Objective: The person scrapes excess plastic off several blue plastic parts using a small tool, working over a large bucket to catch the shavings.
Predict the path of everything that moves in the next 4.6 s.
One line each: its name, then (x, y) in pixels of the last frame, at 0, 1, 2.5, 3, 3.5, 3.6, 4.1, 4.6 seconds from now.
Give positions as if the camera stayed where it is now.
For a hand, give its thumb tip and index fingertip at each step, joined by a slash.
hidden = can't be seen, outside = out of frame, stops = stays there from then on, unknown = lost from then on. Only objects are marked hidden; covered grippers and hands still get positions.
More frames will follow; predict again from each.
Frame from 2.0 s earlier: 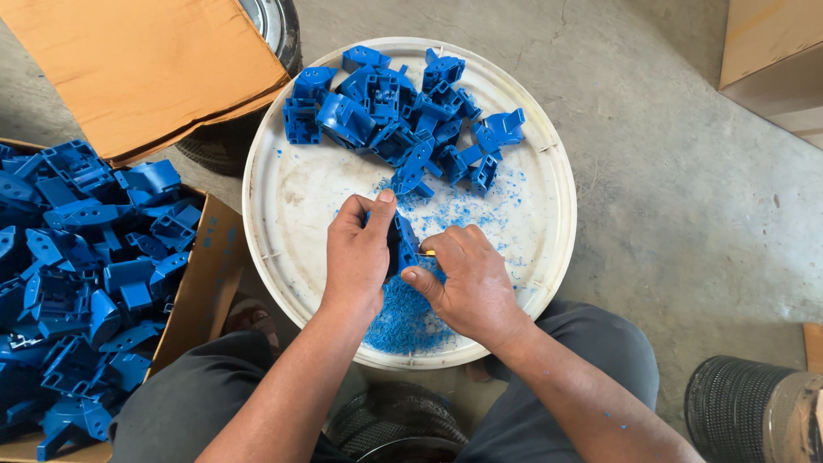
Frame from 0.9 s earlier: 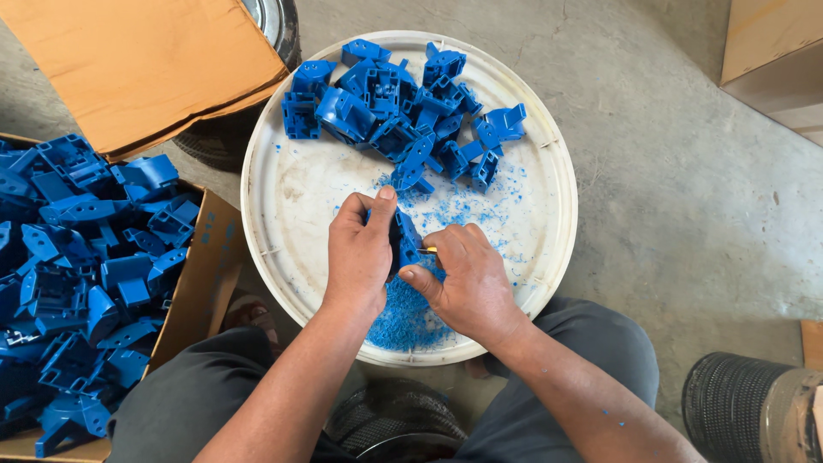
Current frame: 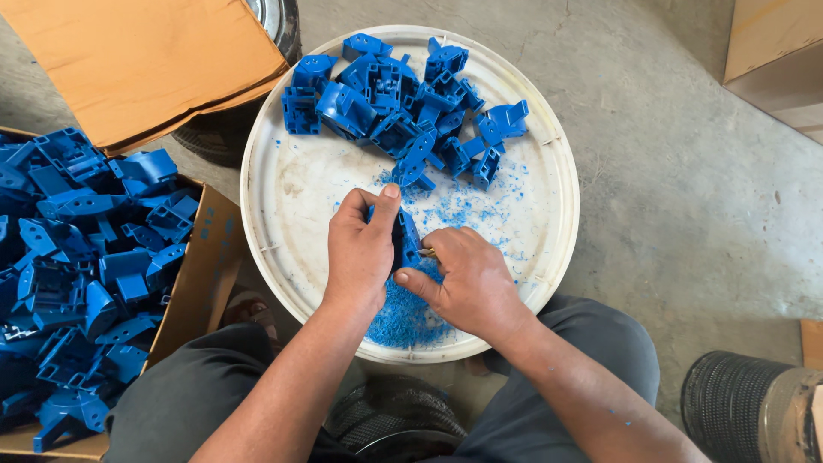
blue plastic part: (405, 239) (401, 222) (391, 230) (425, 238) (407, 221) (401, 221) (393, 230) (405, 243)
yellow-handled knife: (430, 252) (449, 249) (444, 255) (442, 239) (449, 235) (451, 247) (425, 264) (418, 274)
left hand: (392, 189)/(389, 218) (395, 192)/(401, 200) (335, 181)/(381, 213) (430, 217)/(413, 216) (374, 187)/(395, 212) (372, 183)/(386, 206) (387, 196)/(380, 207) (403, 211)/(392, 220)
right hand: (395, 280)/(426, 252) (435, 251)/(432, 258) (414, 273)/(439, 270) (422, 245)/(435, 258) (437, 249)/(437, 225) (442, 260)/(425, 238) (431, 276)/(415, 276) (411, 285)/(400, 277)

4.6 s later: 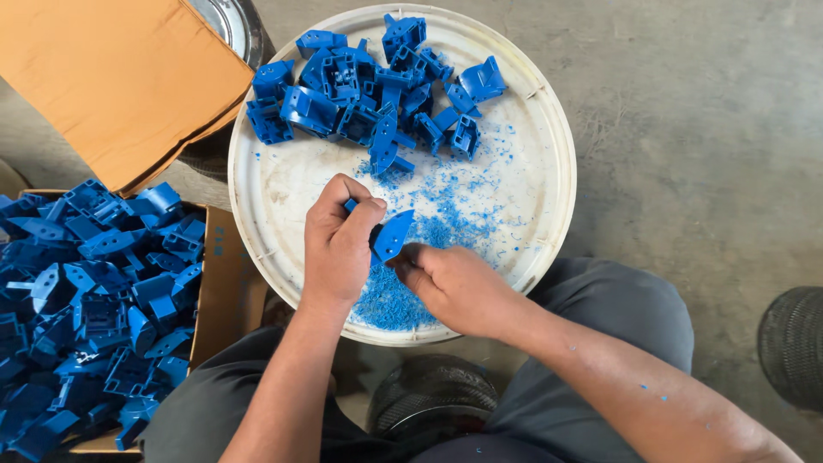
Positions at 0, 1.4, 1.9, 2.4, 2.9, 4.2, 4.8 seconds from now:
yellow-handled knife: (409, 261) (396, 257) (408, 263) (402, 260) (409, 246) (398, 249) (400, 245)
left hand: (379, 202)/(369, 213) (372, 199)/(364, 210) (362, 200)/(356, 203) (366, 197)/(362, 190) (368, 202)/(360, 210) (357, 206)/(351, 217) (359, 203)/(352, 219)
right hand: (401, 273)/(394, 266) (405, 281)/(403, 264) (416, 278)/(415, 270) (409, 279)/(401, 265) (414, 258)/(420, 270) (406, 272)/(401, 239) (405, 264)/(407, 243)

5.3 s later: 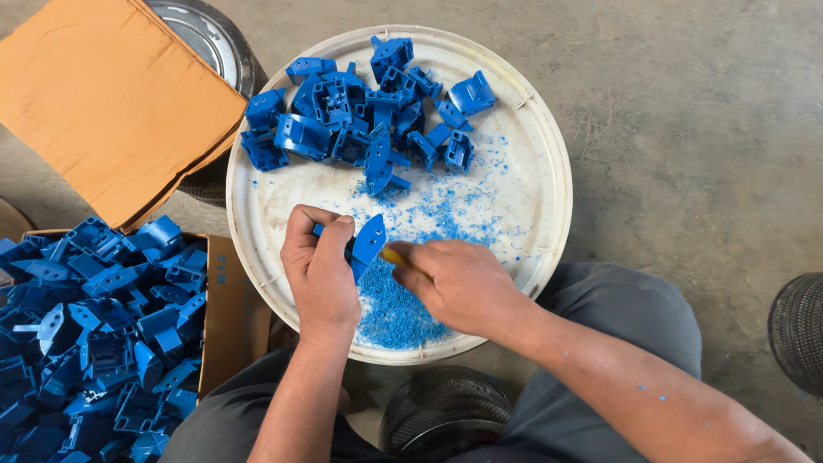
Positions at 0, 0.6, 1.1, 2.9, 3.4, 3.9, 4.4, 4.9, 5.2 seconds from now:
blue plastic part: (364, 244) (369, 246) (360, 244) hidden hidden (351, 223) (331, 265) (352, 277) (352, 274)
yellow-handled knife: (391, 256) (393, 265) (403, 257) hidden hidden (425, 230) (378, 274) (381, 284) (381, 281)

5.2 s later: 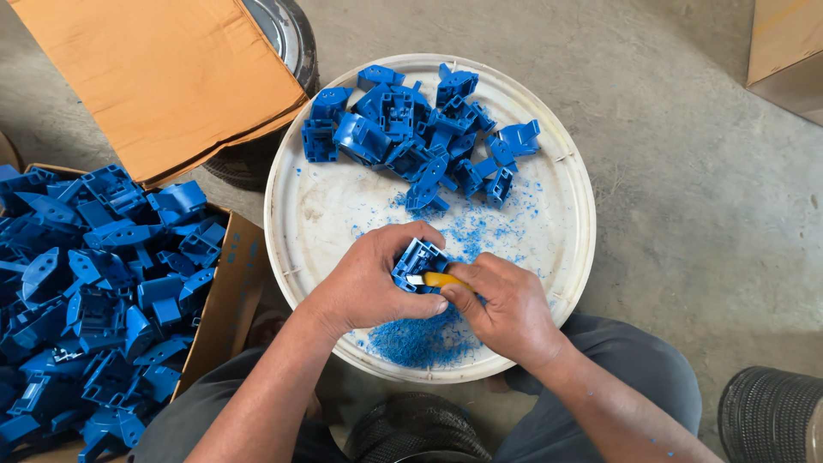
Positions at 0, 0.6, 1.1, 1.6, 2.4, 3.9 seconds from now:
yellow-handled knife: (438, 279) (440, 269) (446, 264) (457, 255) (452, 266) (456, 258)
left hand: (441, 305)/(442, 258) (460, 292)/(438, 248) (471, 283)/(442, 245) (473, 286)/(438, 234) (463, 298)/(441, 236) (450, 274)/(436, 228)
right hand: (444, 290)/(451, 272) (455, 285)/(453, 262) (468, 280)/(454, 255) (469, 265)/(461, 259) (458, 278)/(458, 262) (469, 261)/(466, 273)

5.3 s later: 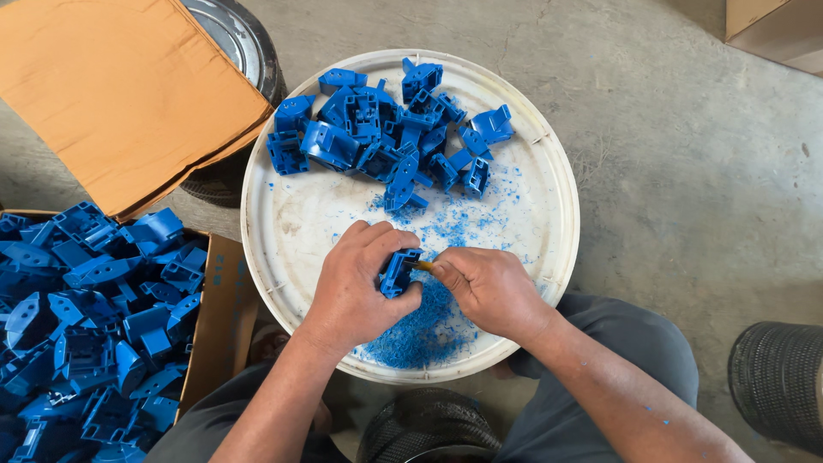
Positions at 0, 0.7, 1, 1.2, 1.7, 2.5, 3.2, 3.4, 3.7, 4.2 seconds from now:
left hand: (414, 287)/(414, 250) (442, 276)/(409, 243) (441, 279)/(407, 236) (446, 283)/(410, 238) (447, 283)/(413, 241) (443, 283)/(412, 238) (439, 281)/(414, 246) (439, 270)/(412, 237) (441, 276)/(410, 237) (443, 277)/(410, 235)
right hand: (433, 269)/(442, 274) (442, 267)/(430, 242) (444, 258)/(443, 269) (439, 256)/(442, 270) (449, 266)/(441, 266) (448, 267)/(440, 269) (436, 270)/(436, 277) (438, 269)/(430, 264) (445, 271)/(431, 256) (441, 265)/(432, 257)

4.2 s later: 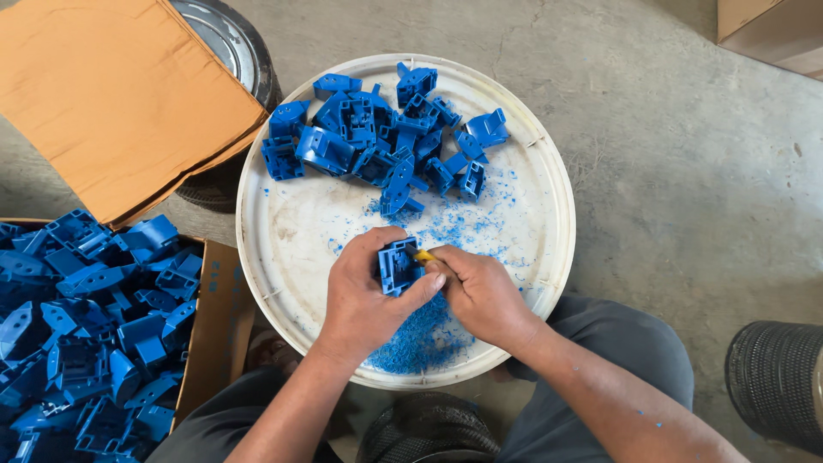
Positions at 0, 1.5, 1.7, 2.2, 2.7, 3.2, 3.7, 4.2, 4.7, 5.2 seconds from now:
yellow-handled knife: (426, 257) (421, 275) (420, 277) (425, 264) (420, 264) (420, 264) (419, 265) (421, 274) (415, 279) (422, 276)
left hand: (436, 280)/(403, 239) (424, 298)/(408, 253) (423, 303)/(410, 256) (428, 280)/(401, 237) (428, 284)/(405, 239) (429, 286)/(406, 243) (430, 286)/(405, 244) (427, 292)/(407, 247) (412, 297)/(405, 250) (411, 304)/(405, 253)
right hand: (435, 268)/(425, 260) (426, 279)/(430, 283) (427, 283)/(430, 286) (434, 269)/(421, 254) (429, 275)/(423, 251) (431, 275)/(423, 252) (431, 276)/(424, 254) (429, 280)/(430, 287) (421, 286)/(420, 282) (424, 285)/(424, 274)

